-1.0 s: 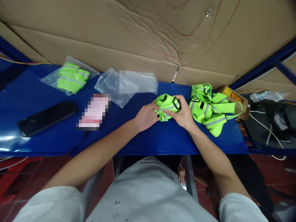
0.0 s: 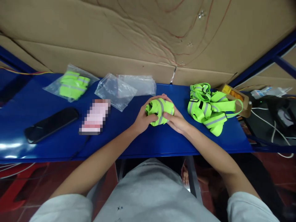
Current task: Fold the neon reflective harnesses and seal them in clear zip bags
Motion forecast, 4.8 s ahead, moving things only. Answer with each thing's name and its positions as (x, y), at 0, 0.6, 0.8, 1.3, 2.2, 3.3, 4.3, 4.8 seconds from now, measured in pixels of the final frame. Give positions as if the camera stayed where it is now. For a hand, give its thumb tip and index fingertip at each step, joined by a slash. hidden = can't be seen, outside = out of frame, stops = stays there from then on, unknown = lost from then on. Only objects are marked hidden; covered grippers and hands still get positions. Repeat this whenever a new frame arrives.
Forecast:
neon reflective harness: (160, 112) (174, 99) (177, 97) (177, 97) (170, 102) (173, 110) (166, 111) (166, 110)
clear zip bag: (115, 92) (127, 92) (139, 110) (144, 120) (136, 119) (140, 115) stops
left hand: (158, 116)/(164, 99) (150, 102)/(146, 102) (160, 112)/(153, 108) (162, 120)/(153, 100) (166, 130)/(163, 100) (162, 126)/(162, 94) (165, 128)/(163, 98) (167, 123)/(161, 97)
right hand: (164, 114)/(161, 97) (173, 100)/(179, 96) (176, 98)/(183, 95) (175, 98)/(182, 94) (168, 104)/(174, 98) (171, 112)/(172, 105) (166, 108)/(167, 99) (164, 114)/(163, 106)

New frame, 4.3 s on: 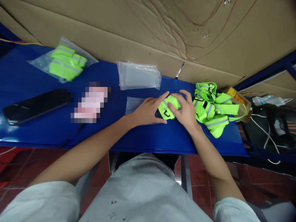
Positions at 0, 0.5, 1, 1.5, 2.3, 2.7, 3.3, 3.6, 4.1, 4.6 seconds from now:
neon reflective harness: (169, 107) (169, 106) (165, 110) (165, 113) (164, 120) (164, 123) (164, 122) (164, 118) (163, 119) (164, 114)
clear zip bag: (141, 109) (142, 110) (134, 106) (133, 107) (133, 108) (138, 120) (138, 116) (137, 116) (138, 116) (145, 117)
left hand: (166, 124)/(168, 92) (169, 119)/(165, 91) (164, 125)/(168, 92) (163, 126)/(171, 93) (162, 126)/(167, 98) (162, 129)/(160, 123) (164, 128)/(169, 111) (167, 125)/(168, 106) (167, 124)/(168, 102) (169, 118)/(169, 95)
right hand: (169, 104)/(171, 94) (166, 110)/(166, 101) (163, 126)/(159, 106) (162, 119)/(160, 108) (162, 118)/(161, 111) (163, 120)/(161, 115) (162, 121)/(158, 111) (163, 118)/(160, 111) (161, 116)/(163, 111) (166, 113)/(164, 103)

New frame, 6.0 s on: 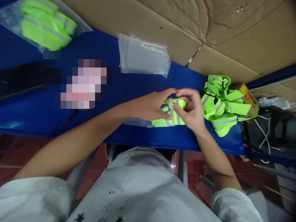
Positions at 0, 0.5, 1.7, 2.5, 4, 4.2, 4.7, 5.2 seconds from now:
neon reflective harness: (169, 113) (167, 117) (156, 120) (168, 109) (162, 105) (163, 103) (165, 100) (169, 104)
clear zip bag: (149, 118) (150, 121) (153, 118) (166, 105) (162, 102) (162, 100) (166, 96) (169, 100)
left hand: (173, 118)/(179, 98) (178, 123)/(172, 118) (181, 102)/(183, 96) (182, 93)/(179, 92) (172, 74)/(170, 86) (172, 68)/(173, 81) (173, 67)/(174, 76) (180, 79)/(180, 80)
right hand: (173, 106)/(175, 96) (169, 115)/(175, 111) (172, 129)/(167, 116) (193, 103)/(192, 102) (191, 102)/(191, 103) (191, 96)/(190, 96) (193, 96)/(192, 98) (195, 94)/(195, 98)

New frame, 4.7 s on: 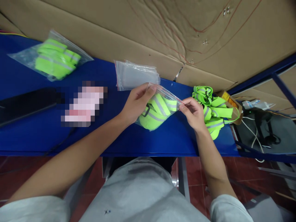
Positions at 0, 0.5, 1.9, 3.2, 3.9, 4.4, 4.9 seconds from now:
neon reflective harness: (156, 111) (160, 114) (163, 125) (159, 134) (151, 138) (150, 141) (148, 143)
clear zip bag: (157, 108) (160, 111) (161, 123) (158, 132) (151, 137) (150, 139) (148, 141)
left hand: (159, 86)/(162, 92) (165, 94)/(167, 94) (172, 113)/(174, 103) (171, 111)/(166, 113) (169, 118)/(164, 121) (170, 123)/(165, 125) (168, 124)/(165, 126)
right hand: (179, 106)/(180, 108) (181, 104)/(182, 107) (173, 109)/(174, 111) (169, 111)/(169, 115) (167, 119)/(166, 119) (169, 124)/(167, 120) (166, 123)/(167, 123)

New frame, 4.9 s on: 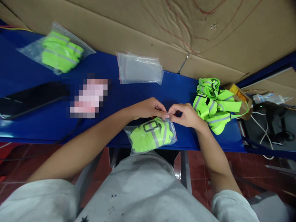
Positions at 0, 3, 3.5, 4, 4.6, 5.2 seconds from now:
neon reflective harness: (151, 135) (153, 125) (154, 123) (166, 103) (180, 86) (179, 85)
clear zip bag: (151, 134) (153, 123) (153, 123) (167, 102) (183, 88) (180, 87)
neon reflective harness: (212, 114) (212, 114) (212, 114) (212, 114) (212, 114) (216, 104)
right hand: (169, 116)/(170, 116) (165, 104)/(166, 107) (165, 103)/(165, 105) (184, 90)/(181, 93) (189, 89)/(188, 91) (208, 106)/(220, 97)

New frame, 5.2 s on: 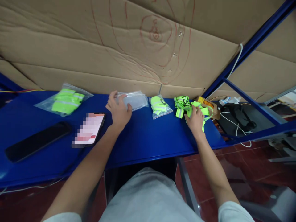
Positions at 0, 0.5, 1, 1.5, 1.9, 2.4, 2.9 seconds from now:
neon reflective harness: (191, 113) (188, 123) (177, 143) (173, 151) (172, 149) (163, 151) (164, 150)
left hand: (127, 105)/(124, 96) (183, 127)/(178, 114) (169, 137)/(169, 127) (149, 138)/(152, 139) (162, 147)/(160, 131) (146, 146)/(149, 141) (166, 150)/(162, 137)
right hand: (185, 116)/(191, 108) (202, 114)/(199, 113) (156, 172)/(150, 170) (180, 140)/(181, 129) (171, 141)/(171, 129) (178, 131)/(179, 133) (170, 145)/(170, 135)

